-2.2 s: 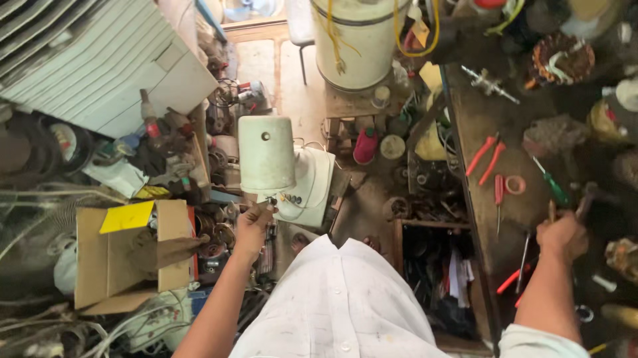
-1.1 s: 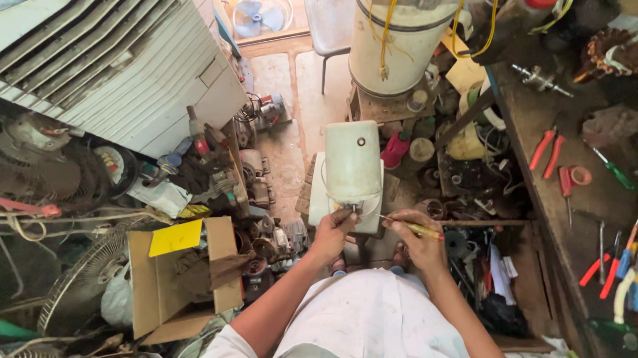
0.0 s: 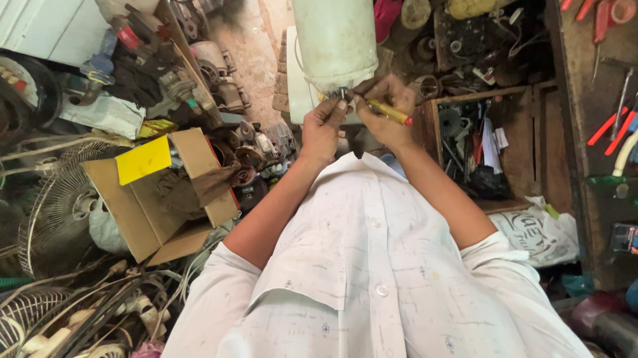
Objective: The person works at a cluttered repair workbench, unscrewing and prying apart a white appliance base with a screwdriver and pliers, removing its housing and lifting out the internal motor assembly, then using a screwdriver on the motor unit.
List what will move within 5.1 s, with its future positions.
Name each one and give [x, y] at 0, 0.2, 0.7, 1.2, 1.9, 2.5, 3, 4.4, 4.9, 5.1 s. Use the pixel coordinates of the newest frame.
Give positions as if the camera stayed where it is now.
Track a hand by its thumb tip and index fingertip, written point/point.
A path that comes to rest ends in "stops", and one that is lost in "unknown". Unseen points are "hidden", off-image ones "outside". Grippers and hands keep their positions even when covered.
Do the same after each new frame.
white table fan (motor housing on base): [335, 38] [338, 46] [339, 67] [337, 74] [339, 79] [342, 88] [350, 92] [334, 80] [336, 85] [333, 85]
yellow screwdriver with red cap: [384, 109] [389, 106] [394, 104] [392, 101] [393, 107] [392, 119] [412, 129] [372, 106] [371, 97] [371, 97]
left hand: [343, 104]/[351, 103] [345, 105]/[352, 101] [348, 113]/[355, 112] [349, 116]/[357, 112] [346, 115]/[344, 106] [345, 122]/[346, 120] [348, 126]/[348, 118] [323, 137]/[326, 135] [336, 146]/[330, 145] [333, 145]/[333, 144]
right hand: [356, 97]/[373, 99] [358, 93]/[378, 95] [359, 97]/[377, 99] [364, 106]/[378, 103] [359, 103]/[379, 103] [359, 120]/[371, 120] [378, 125]/[397, 126] [341, 120]/[343, 120] [340, 116]/[337, 121] [337, 111]/[334, 118]

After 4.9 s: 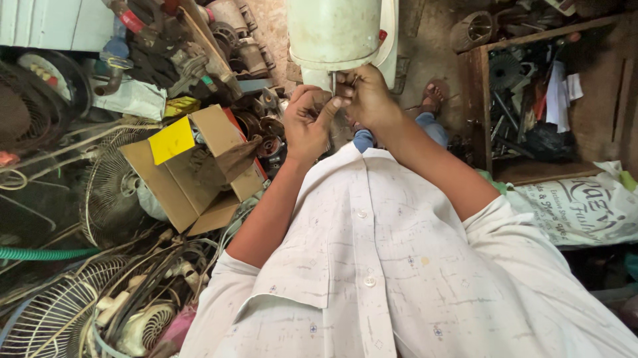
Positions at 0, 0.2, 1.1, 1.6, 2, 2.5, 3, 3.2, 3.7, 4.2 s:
white table fan (motor housing on base): [333, 30] [330, 30] [336, 33] [336, 34] [336, 36] [330, 33] [328, 20] [331, 23] [334, 13] outside
yellow screwdriver with red cap: [381, 39] [380, 39] [447, 48] [377, 54] [384, 62] [432, 43] [469, 19] [467, 10] [467, 9] [478, 3]
left hand: [339, 102]/[333, 102] [335, 101]/[337, 100] [346, 94]/[341, 101] [348, 94]/[342, 102] [353, 93]/[346, 98] [353, 95]/[346, 104] [344, 93]/[346, 95] [341, 82]/[347, 78] [341, 72]/[355, 63] [332, 62]/[363, 62]
right hand: [346, 65]/[343, 72] [341, 60]/[339, 69] [426, 44]/[426, 35] [352, 70]/[355, 71] [354, 68]/[361, 77] [405, 35]/[405, 47] [443, 11]/[465, 17] [443, 9]/outside [439, 5]/[447, 2] [452, 1]/outside

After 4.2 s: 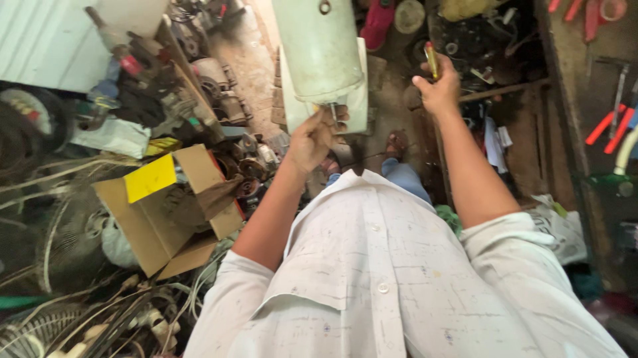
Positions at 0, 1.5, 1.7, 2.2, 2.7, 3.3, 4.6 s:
white table fan (motor housing on base): [319, 45] [285, 58] [288, 49] [300, 30] [314, 28] [342, 31] [365, 56]
yellow screwdriver with red cap: [432, 62] [632, 38] hidden hidden hidden [636, 41] [636, 41]
red-handled combination pliers: hidden outside outside outside outside [439, 132] [408, 122]
left hand: [319, 103]/[344, 104] [300, 116]/[309, 113] [300, 108]/[312, 104] [310, 92]/[325, 85] [328, 99]/[341, 96] [348, 127]/[358, 128] [360, 124]/[365, 128]
right hand: [410, 63]/[421, 44] [635, 24]/outside outside outside outside [430, 149]/[447, 125] [405, 142]/[403, 124]

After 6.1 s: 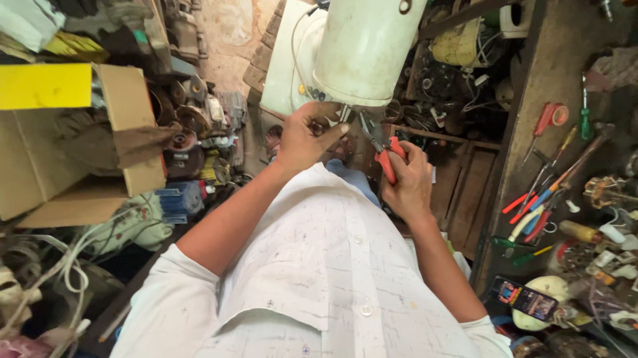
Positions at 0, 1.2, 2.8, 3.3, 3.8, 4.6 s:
white table fan (motor housing on base): [367, 45] [358, 24] hidden hidden [308, 60] [298, 14]
red-handled combination pliers: [384, 147] [450, 144] outside outside outside [524, 174]
left hand: [345, 129]/[338, 115] [330, 103]/[326, 99] unknown
right hand: [389, 171]/[387, 151] [473, 184]/[446, 141] outside outside outside [495, 188]/[509, 172]

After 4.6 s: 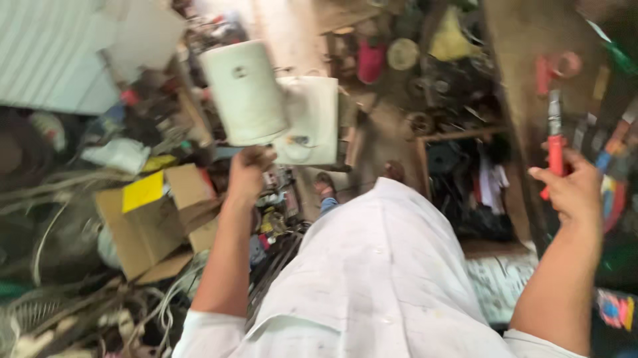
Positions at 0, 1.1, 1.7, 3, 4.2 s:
white table fan (motor housing on base): [245, 92] [234, 118] [242, 99] [279, 98] [293, 92]
red-handled combination pliers: [555, 144] [529, 82] [521, 86] stops
long blue-and-orange screwdriver: [618, 135] [618, 135] [606, 148] [360, 151] [321, 124]
left hand: [271, 153]/[270, 153] [251, 146]/[218, 146] [244, 144]/[230, 108] [248, 124]/[239, 90] [274, 128]/[252, 85]
right hand: [532, 172]/[545, 147] [496, 124]/[514, 115] [583, 159]/[599, 161] [387, 158]/[395, 153] [344, 122]/[344, 112]

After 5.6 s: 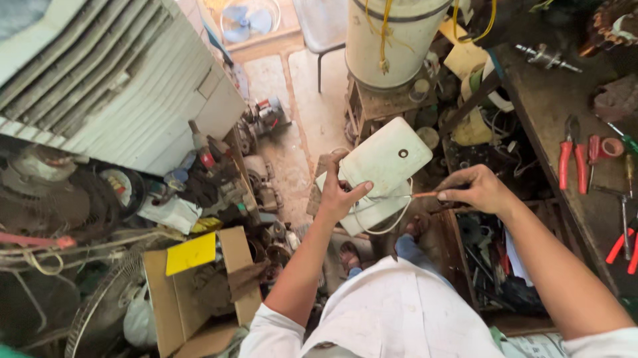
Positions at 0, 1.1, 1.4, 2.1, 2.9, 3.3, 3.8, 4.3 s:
white table fan (motor housing on base): [385, 162] [384, 160] [389, 162] [397, 159] [437, 168] [373, 163] [368, 158] [374, 161]
long blue-and-orange screwdriver: [426, 195] [409, 227] [537, 203] [405, 134] [498, 96] [480, 148] [399, 120] [388, 106]
left hand: [368, 186]/[347, 157] [372, 186]/[344, 159] [376, 192]/[345, 157] [387, 191]/[349, 149] [424, 197]/[393, 145] [351, 173]/[351, 132] [345, 163]/[323, 142] [347, 165]/[336, 147]
right hand: [443, 199]/[440, 193] [426, 239]/[434, 241] [514, 229]/[517, 219] [436, 121]/[428, 119] [519, 121]/[519, 105] [496, 163]/[496, 150] [422, 119]/[413, 113] [411, 98]/[400, 96]

